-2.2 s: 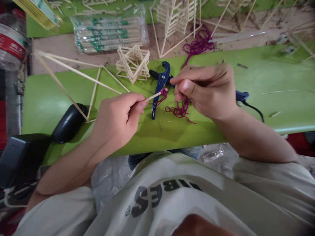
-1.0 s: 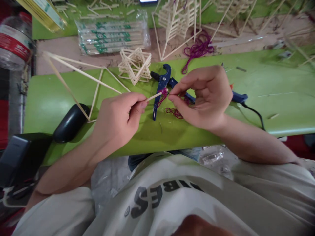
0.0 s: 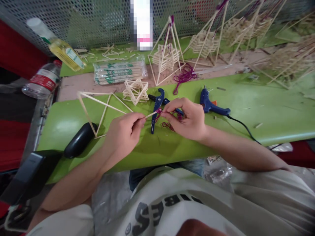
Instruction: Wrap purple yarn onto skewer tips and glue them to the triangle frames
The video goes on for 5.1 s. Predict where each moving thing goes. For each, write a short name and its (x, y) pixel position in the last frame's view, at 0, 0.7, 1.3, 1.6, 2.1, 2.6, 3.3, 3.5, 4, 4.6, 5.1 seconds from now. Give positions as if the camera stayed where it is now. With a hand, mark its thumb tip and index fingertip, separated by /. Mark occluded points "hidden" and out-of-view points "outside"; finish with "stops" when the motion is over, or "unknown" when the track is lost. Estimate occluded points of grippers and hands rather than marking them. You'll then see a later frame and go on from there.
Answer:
right hand: (165, 114)/(168, 113) (168, 113)/(165, 113) (166, 115)/(165, 110) (163, 117)/(167, 112) (168, 113)/(171, 111) (168, 114)/(175, 106) (161, 118)/(176, 109) (160, 122)/(173, 113) (163, 117)/(168, 115) (164, 119)/(166, 120) (165, 116)/(164, 118)

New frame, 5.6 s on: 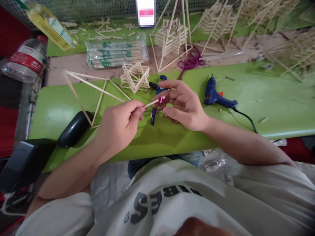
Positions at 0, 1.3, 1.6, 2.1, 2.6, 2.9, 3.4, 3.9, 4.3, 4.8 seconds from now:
right hand: (163, 112)/(160, 88) (160, 137)/(154, 104) (160, 132)/(157, 94) (171, 124)/(175, 86) (168, 112)/(181, 110) (160, 113)/(169, 88) (162, 107)/(174, 87) (178, 93)/(178, 102) (173, 98)/(172, 105) (159, 112)/(170, 110)

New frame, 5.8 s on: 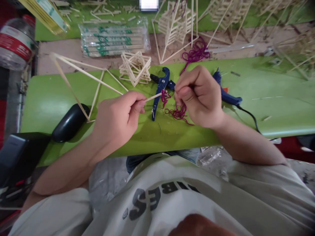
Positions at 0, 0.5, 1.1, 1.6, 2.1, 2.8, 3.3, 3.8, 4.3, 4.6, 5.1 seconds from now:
right hand: (181, 94)/(180, 95) (182, 86)/(185, 101) (170, 95)/(169, 91) (166, 102)/(170, 96) (166, 105)/(176, 102) (170, 105)/(164, 98) (170, 105)/(163, 98) (181, 102)/(182, 98) (185, 94)/(179, 95) (170, 105)/(172, 80) (166, 111)/(171, 87)

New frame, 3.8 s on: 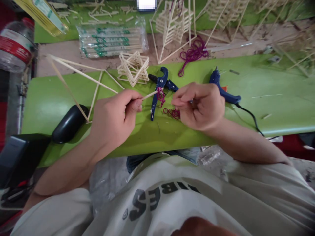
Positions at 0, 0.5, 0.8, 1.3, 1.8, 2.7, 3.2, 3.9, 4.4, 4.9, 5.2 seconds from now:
short wooden skewer with purple yarn on its tip: (150, 95) (150, 95) (151, 96) (151, 96) (153, 98) (154, 98) (157, 100) (159, 103) stops
left hand: (137, 101)/(141, 102) (135, 101)/(141, 98) (136, 102)/(141, 99) (137, 104)/(143, 101) (140, 103)/(144, 105) (141, 104)/(145, 107) (145, 108)/(145, 109) (149, 112)/(146, 110) (148, 109)/(148, 112) (150, 111)/(148, 114) (150, 111)/(149, 115)
right hand: (178, 102)/(179, 98) (181, 94)/(176, 95) (167, 105)/(168, 80) (163, 111)/(168, 87) unknown

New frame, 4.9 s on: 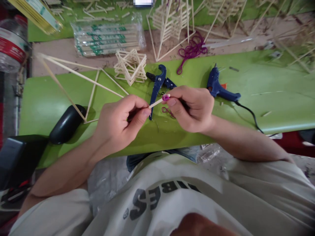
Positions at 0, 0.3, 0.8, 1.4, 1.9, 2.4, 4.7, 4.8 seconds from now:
short wooden skewer with purple yarn on its tip: (157, 103) (156, 103) (155, 102) (156, 102) (154, 98) (153, 98) (147, 93) (147, 93)
left hand: (147, 110)/(145, 113) (148, 111)/(146, 115) (147, 108)/(148, 114) (149, 110)/(150, 116) (147, 106)/(145, 111) (146, 107)/(143, 108) (139, 101)/(139, 105) (140, 102)/(139, 105)
right hand: (169, 102)/(163, 105) (169, 101)/(164, 106) (169, 101)/(164, 107) (170, 101)/(165, 107) (169, 105)/(169, 112) (163, 103)/(164, 107) (180, 108)/(188, 80) (185, 96)/(187, 89)

